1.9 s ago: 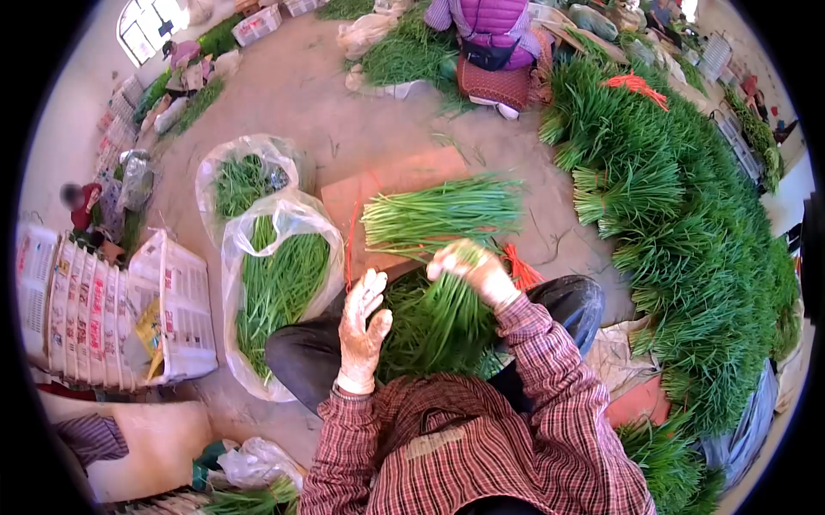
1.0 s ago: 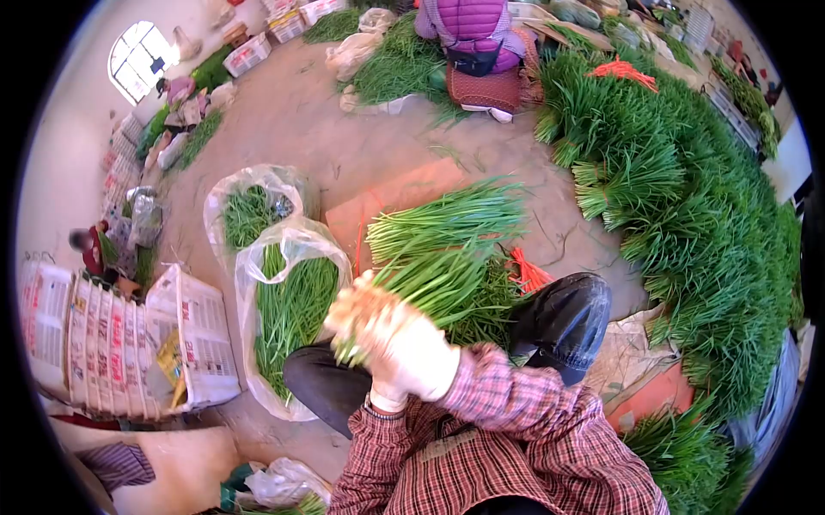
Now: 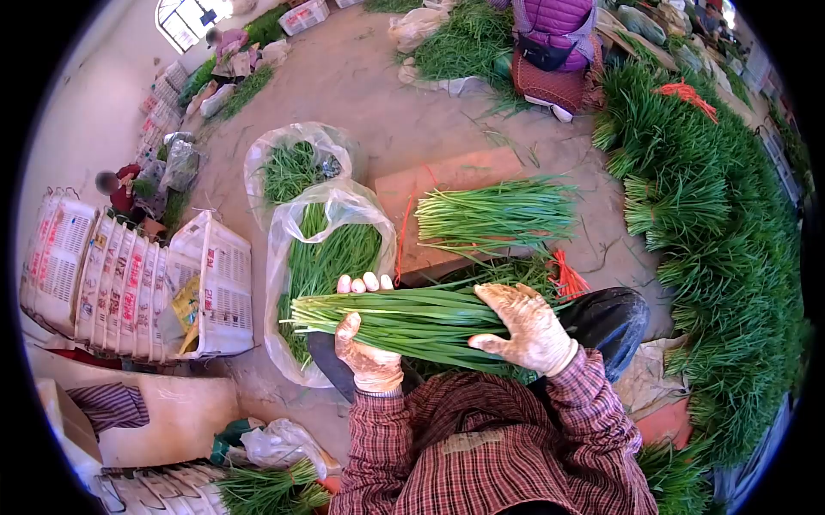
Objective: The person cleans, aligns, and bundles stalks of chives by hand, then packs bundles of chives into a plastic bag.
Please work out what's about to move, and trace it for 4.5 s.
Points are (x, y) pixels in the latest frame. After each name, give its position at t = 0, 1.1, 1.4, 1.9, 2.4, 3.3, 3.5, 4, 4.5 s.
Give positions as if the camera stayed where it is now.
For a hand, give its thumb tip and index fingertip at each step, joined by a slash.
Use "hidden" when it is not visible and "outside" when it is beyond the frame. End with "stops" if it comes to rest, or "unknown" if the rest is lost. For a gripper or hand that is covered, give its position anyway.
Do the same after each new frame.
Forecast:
bunch of green chives: (412, 322) (437, 334) (449, 329) (451, 331) (447, 325) (464, 329) (465, 331) (460, 332) (458, 327)
left hand: (356, 319)/(345, 277) (394, 312)/(417, 267) (450, 339)/(452, 286) (422, 329)/(456, 285) (438, 333)/(457, 284) (451, 328)/(470, 284) (464, 323)/(473, 296) (458, 317)/(463, 292) (448, 319)/(465, 284)
right hand: (474, 344)/(483, 286) (467, 340)/(456, 339) (478, 329)/(457, 334) (487, 335)/(484, 320) (463, 369)/(450, 357) (471, 304)/(473, 299) (477, 288)/(474, 286) (526, 224)/(520, 225) (474, 337)/(476, 311)

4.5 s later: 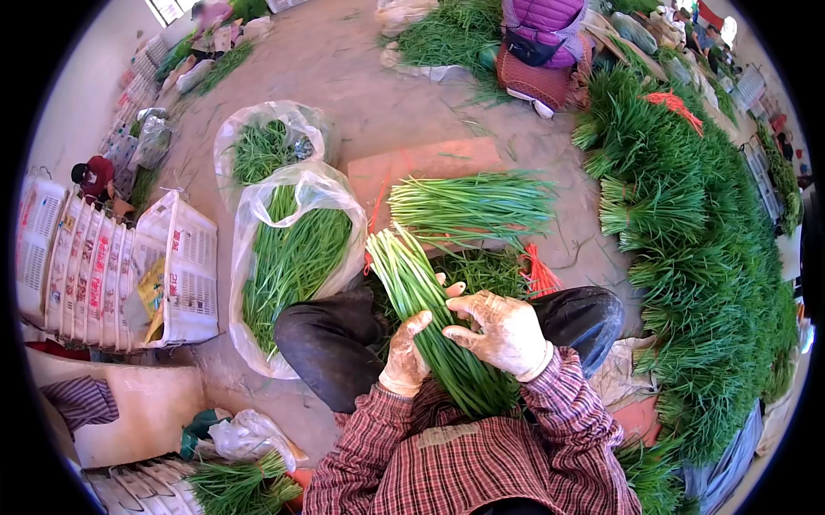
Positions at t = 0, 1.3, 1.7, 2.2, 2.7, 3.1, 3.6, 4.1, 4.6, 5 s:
bunch of green chives: (436, 324) (439, 325) (438, 326) (439, 327) (436, 327) (438, 328) (436, 332) (424, 329) (433, 340) (437, 344)
left hand: (425, 316)/(442, 279) (428, 315)/(445, 281) (422, 319)/(446, 287) (424, 324)/(450, 286) (423, 323)/(448, 282) (423, 325)/(450, 285) (425, 332)/(447, 284) (418, 329)/(437, 286) (419, 350)/(460, 321) (425, 352)/(466, 329)
right hand: (452, 335)/(455, 309) (470, 325)/(473, 310) (475, 327)/(470, 311) (479, 334)/(484, 328) (491, 338)/(495, 332) (482, 332)/(485, 319) (466, 331)/(471, 323) (466, 389)/(466, 379) (464, 285)/(469, 232) (510, 208)/(489, 209)

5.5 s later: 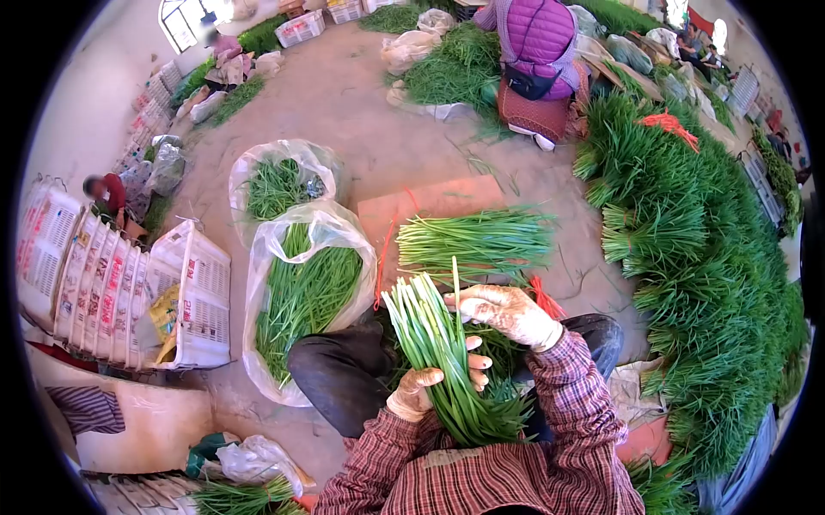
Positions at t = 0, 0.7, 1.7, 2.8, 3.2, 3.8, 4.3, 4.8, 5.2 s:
bunch of green chives: (443, 363) (439, 360) (466, 358) (443, 369) (444, 372) (435, 369) (441, 368) (417, 357) (430, 357)
left hand: (436, 376)/(473, 341) (445, 361)/(459, 329) (457, 376)/(435, 327) (444, 342)/(447, 313) (453, 342)/(447, 312) (433, 324)/(427, 306) (440, 324)/(435, 312) (405, 314)/(401, 304) (419, 320)/(414, 305)
right hand: (468, 308)/(454, 302) (477, 328)/(471, 308) (450, 342)/(441, 329) (438, 373)/(426, 359) (430, 374)/(423, 357) (438, 356)/(442, 334) (453, 341)/(453, 327) (503, 282)/(496, 273) (438, 325)/(433, 320)

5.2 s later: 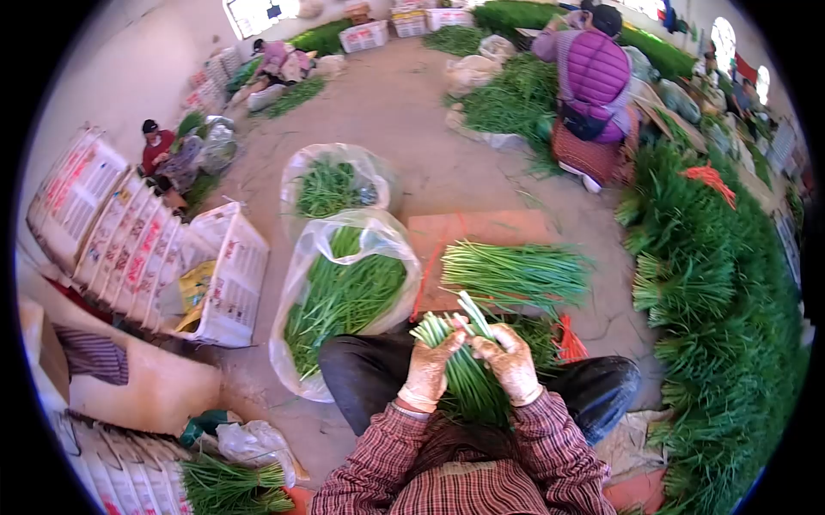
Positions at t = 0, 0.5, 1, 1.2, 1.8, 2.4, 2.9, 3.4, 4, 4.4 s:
bunch of green chives: (464, 371) (466, 370) (469, 375) (468, 378) (461, 382) (473, 380) (475, 386) (420, 338) (401, 331) (393, 323)
left hand: (461, 335)/(458, 321) (461, 334)/(460, 321) (463, 339)/(461, 332) (463, 339)/(461, 334) (460, 342)/(460, 338) (474, 350)/(475, 329) (479, 358)/(481, 340) (328, 290)/(335, 280) (302, 296)/(308, 285) (284, 295)/(290, 289)
right hand: (477, 343)/(473, 337) (468, 352)/(468, 341) (481, 348)/(485, 328) (480, 352)/(481, 333) (517, 332)/(508, 332) (488, 357)/(483, 348) (479, 369)/(480, 355) (528, 367)/(532, 360) (515, 374)/(516, 367) (528, 362)/(530, 355)

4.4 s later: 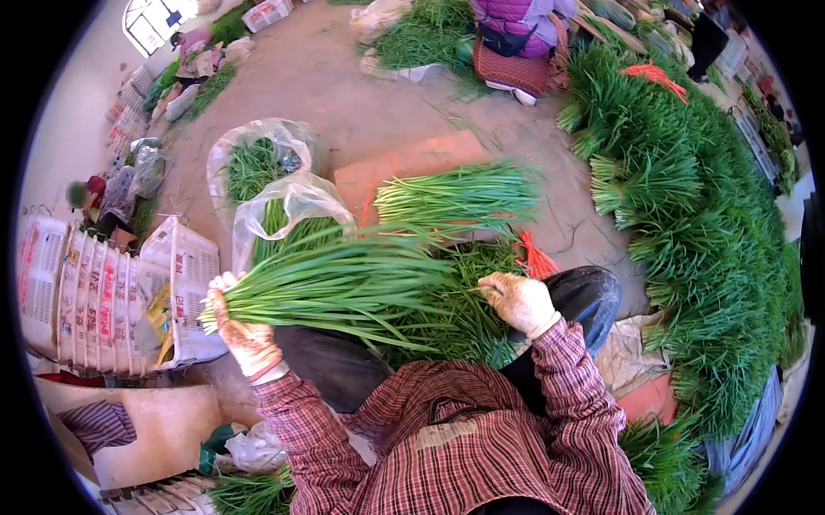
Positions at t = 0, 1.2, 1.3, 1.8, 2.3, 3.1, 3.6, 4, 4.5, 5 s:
bunch of green chives: (329, 286) (383, 350) (379, 332) (385, 342) (385, 334) (380, 338) (386, 354) (386, 367) (406, 350) (385, 340)
left hand: (214, 292)/(217, 283) (293, 318)/(295, 308) (313, 301)/(312, 292) (329, 309)/(336, 299) (354, 305)/(357, 297) (343, 315)/(346, 310) (359, 325)/(362, 316) (368, 327)/(367, 311) (389, 307)/(392, 291) (363, 302)/(358, 288)
right hand: (486, 291)/(486, 284) (441, 296)/(439, 286) (414, 302)/(416, 269) (457, 285)/(461, 278) (447, 316)/(453, 313) (437, 303)/(444, 294) (432, 295)/(436, 291) (429, 292)/(428, 284) (415, 313)/(408, 300) (467, 249)/(463, 234)

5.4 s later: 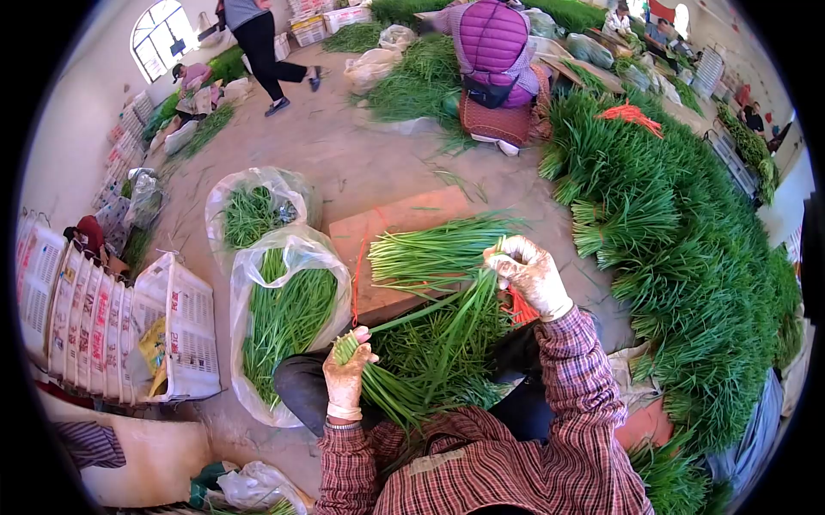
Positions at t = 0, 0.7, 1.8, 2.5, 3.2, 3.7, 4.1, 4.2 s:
bunch of green chives: (384, 386) (406, 387) (384, 376) (416, 373) (409, 369) (412, 373) (365, 357) (362, 358)
left hand: (366, 346)/(361, 330) (415, 344)/(410, 321) (382, 333)/(378, 317) (423, 341)/(416, 313) (389, 324)/(379, 307) (402, 339)/(392, 319) (315, 330)/(305, 315) (309, 339)/(298, 321)
right hand: (495, 258)/(492, 255) (464, 283)/(467, 287) (469, 283)/(468, 287) (405, 323)/(404, 326) (410, 354)/(414, 337) (418, 317)/(413, 318) (479, 288)/(474, 290) (471, 317)/(470, 308)

